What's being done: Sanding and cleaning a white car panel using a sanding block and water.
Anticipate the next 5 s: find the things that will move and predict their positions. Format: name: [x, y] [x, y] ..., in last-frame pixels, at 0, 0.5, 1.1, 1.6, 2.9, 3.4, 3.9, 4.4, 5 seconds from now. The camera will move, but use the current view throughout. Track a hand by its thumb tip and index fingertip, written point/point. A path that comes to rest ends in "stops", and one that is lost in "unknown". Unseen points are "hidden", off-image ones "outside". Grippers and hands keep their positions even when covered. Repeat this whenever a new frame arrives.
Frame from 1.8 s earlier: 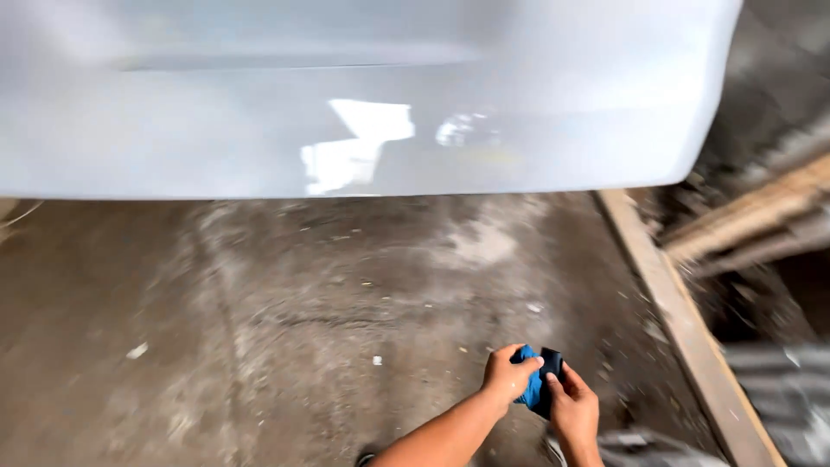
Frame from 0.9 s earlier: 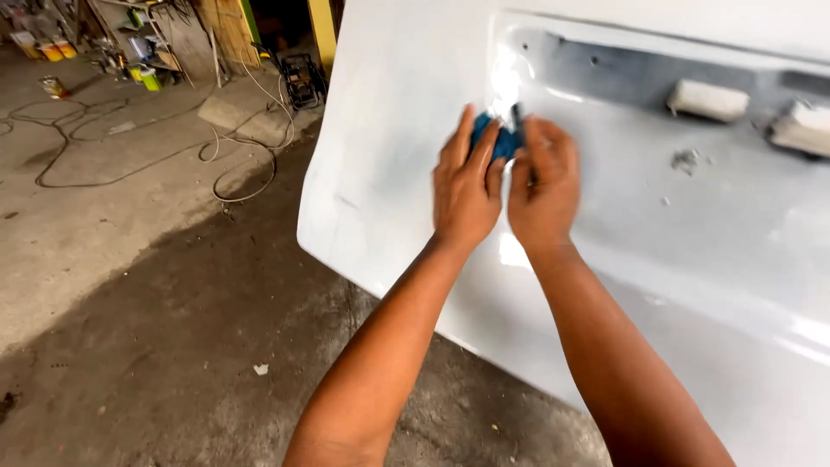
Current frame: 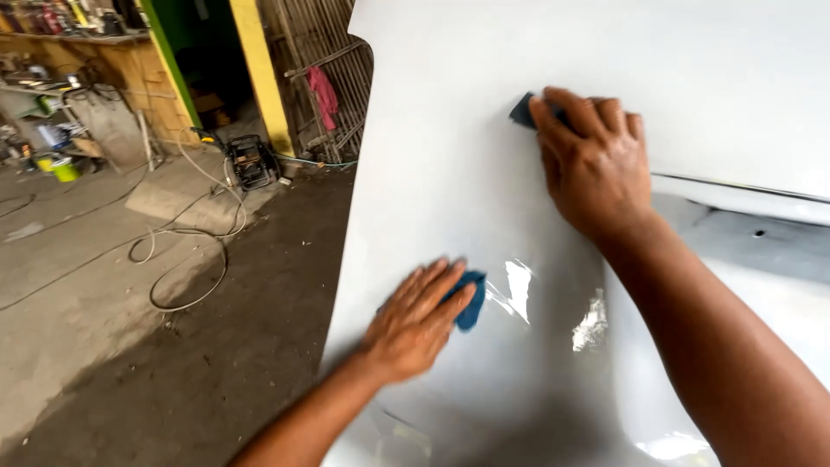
blue cloth: [464, 298] [395, 233] [374, 197] [406, 282] [409, 243] [412, 243] [420, 245] stops
dark sanding block: [539, 113] [517, 24] [486, 38] [404, 105] [402, 75] [383, 18] [397, 8] [387, 85] [446, 61]
left hand: [443, 319]/[464, 280] [415, 256]/[453, 242] [369, 223]/[375, 185] [401, 301]/[430, 283] [406, 271]/[427, 236] [414, 271]/[433, 236] [416, 273]/[436, 241] [421, 269]/[441, 236] [422, 270]/[445, 236]
right hand: [545, 140]/[535, 105] [524, 56]/[515, 27] [455, 100]/[480, 34] [401, 155]/[395, 104] [397, 128]/[396, 77] [347, 79]/[363, 22] [353, 75]/[373, 12] [365, 156]/[371, 91] [432, 127]/[437, 69]

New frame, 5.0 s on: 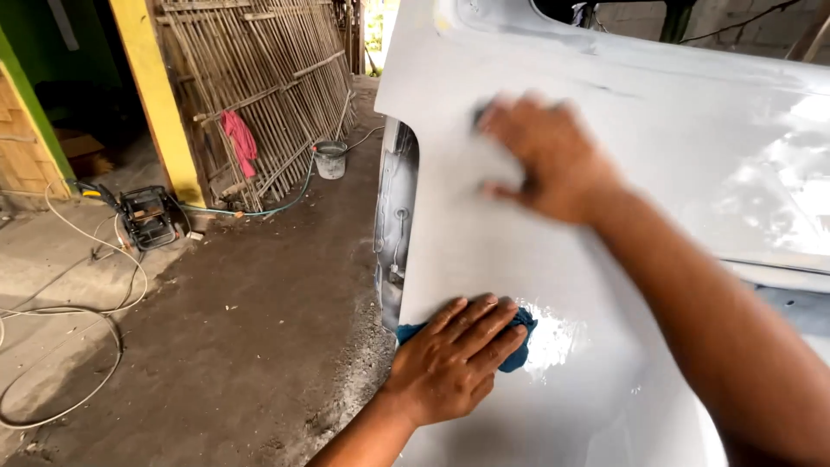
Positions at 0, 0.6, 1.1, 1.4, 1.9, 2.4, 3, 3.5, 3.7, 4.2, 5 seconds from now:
blue cloth: [486, 335] [496, 337] [496, 333] [495, 327] [488, 238] [452, 422] [415, 237] [409, 197] [407, 194] [409, 194] [397, 259]
dark sanding block: [503, 117] [505, 69] [478, 147] [590, 62] [547, 85] [566, 110] [486, 206] [419, 277] [394, 337] [391, 305] [449, 251]
left hand: [491, 371]/[522, 327] [500, 372]/[527, 329] [502, 371]/[527, 325] [499, 361]/[524, 322] [470, 271]/[493, 233] [448, 466]/[469, 423] [401, 258]/[415, 220] [400, 218]/[409, 182] [393, 218]/[402, 180] [394, 216]/[405, 180] [394, 248]/[400, 231]
right hand: [487, 193]/[485, 125] [462, 134]/[476, 65] [457, 221]/[451, 147] [546, 135]/[561, 70] [517, 144]/[526, 85] [503, 184]/[526, 108] [467, 272]/[481, 204] [399, 345]/[407, 271] [380, 416]/[366, 349] [379, 376]/[366, 312] [425, 308]/[423, 240]

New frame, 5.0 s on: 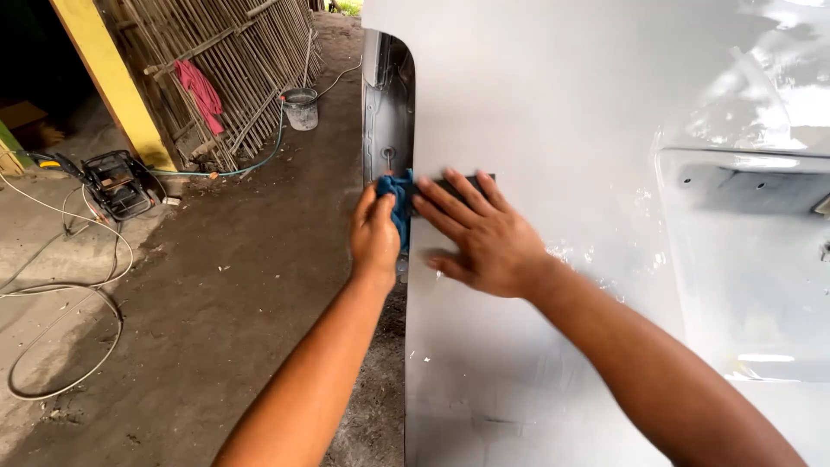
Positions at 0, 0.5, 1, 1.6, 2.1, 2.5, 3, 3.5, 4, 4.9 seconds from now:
blue cloth: [397, 205] [436, 155] [434, 112] [467, 180] [479, 215] [480, 214] [474, 218] [464, 301] [417, 322] [458, 322]
dark sanding block: [453, 189] [532, 117] [520, 153] [568, 222] [565, 329] [469, 333] [451, 323] [574, 325] [577, 348] [502, 348]
left hand: [393, 194]/[396, 176] [446, 181]/[446, 133] [452, 141]/[460, 99] [486, 201]/[503, 169] [477, 229]/[490, 189] [477, 235]/[493, 200] [474, 243]/[489, 207] [465, 325]/[471, 290] [416, 338]/[408, 310] [452, 338]/[446, 303]
right hand: [434, 247]/[426, 182] [525, 184]/[524, 124] [520, 220]/[520, 151] [525, 296]/[541, 238] [533, 386]/[540, 330] [457, 385]/[453, 327] [419, 388]/[421, 326] [531, 377]/[565, 321] [538, 395]/[571, 341] [472, 403]/[488, 346]

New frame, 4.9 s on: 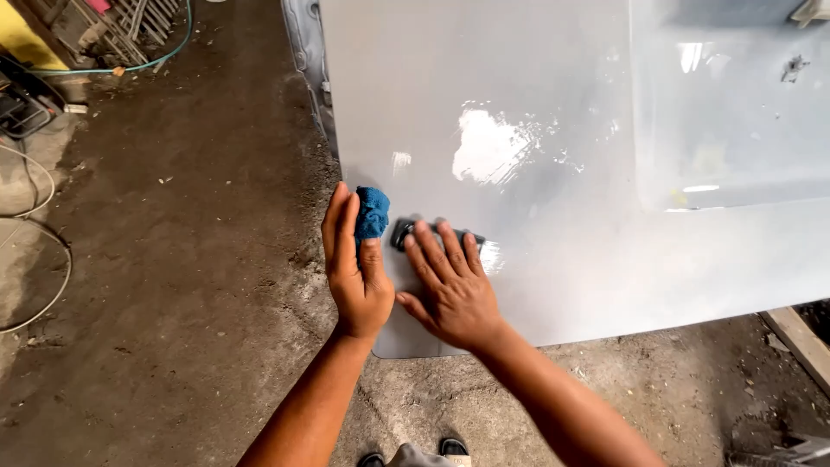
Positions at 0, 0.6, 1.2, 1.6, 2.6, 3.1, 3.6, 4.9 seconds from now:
blue cloth: [371, 215] [352, 216] [355, 220] [355, 224] [354, 244] stops
dark sanding block: [428, 237] [410, 175] outside [450, 14] outside outside [335, 18] hidden
left hand: [365, 235]/[354, 194] [340, 231]/[327, 194] [343, 233]/[330, 196] [343, 236]/[331, 199] [426, 262]/[444, 217] [421, 263]/[440, 220] [420, 268]/[437, 224] [416, 259]/[433, 217]
right hand: [399, 296]/[412, 236] [406, 244]/[386, 185] [440, 88]/outside [413, 112]/[406, 38] [357, 30]/outside [329, 66]/outside [332, 134]/[287, 36] outside

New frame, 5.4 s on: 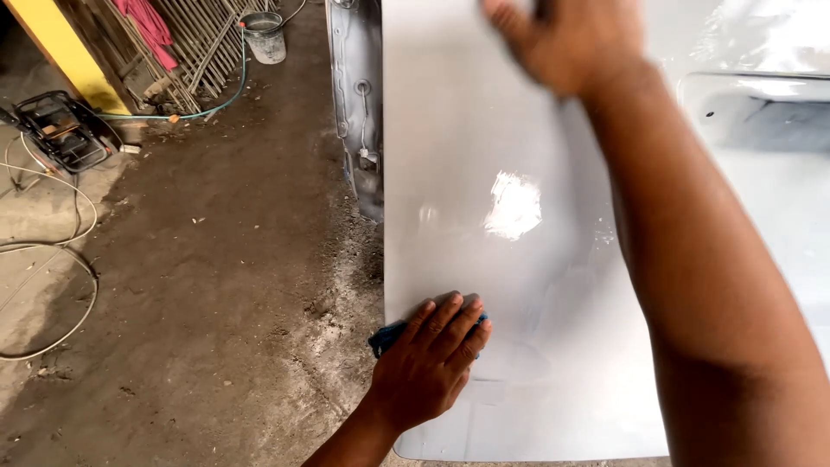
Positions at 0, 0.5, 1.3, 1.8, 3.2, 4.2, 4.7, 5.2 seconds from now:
blue cloth: [399, 336] [390, 330] [419, 340] hidden [464, 418] [492, 385] [507, 362] [516, 369]
dark sanding block: hidden hidden [475, 52] outside [468, 315] [689, 367] [741, 398] [508, 427]
left hand: [465, 364]/[485, 320] [458, 362]/[475, 317] [444, 381]/[458, 353] outside [457, 434]/[469, 412] [500, 414]/[496, 374] [499, 380]/[500, 346] [503, 375]/[506, 345]
right hand: [457, 50]/[498, 11] [403, 25]/outside [468, 143]/[466, 57] [578, 71]/outside [467, 387]/[447, 323] [640, 428]/[680, 368] [684, 445]/[717, 398] outside/[465, 433]

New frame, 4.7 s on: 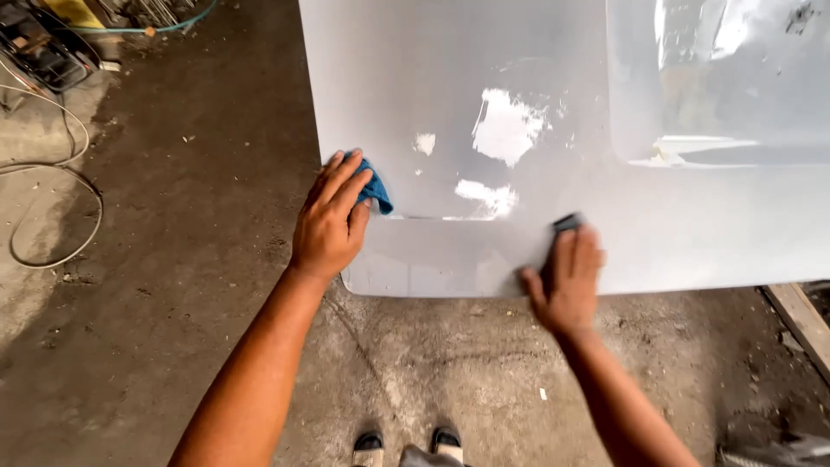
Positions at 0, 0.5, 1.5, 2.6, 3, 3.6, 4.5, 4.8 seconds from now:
blue cloth: [371, 185] [376, 191] [372, 192] [362, 191] [368, 191] [323, 158] [347, 125] [362, 140]
dark sanding block: [568, 231] [384, 250] [563, 249] [357, 278] [516, 287] [359, 274] [450, 262] [543, 226]
left hand: [363, 200]/[365, 172] [364, 194]/[369, 171] [361, 195]/[365, 175] [354, 202]/[354, 177] [358, 205]/[360, 180] [320, 141]/[323, 133] [337, 125]/[334, 99] [365, 155]/[360, 122]
right hand: [521, 268]/[551, 232] [350, 301]/[347, 252] [515, 280]/[562, 249] [337, 319]/[318, 284] [508, 323]/[493, 296] [363, 312]/[341, 270] [449, 301]/[440, 264] [486, 254]/[539, 227]

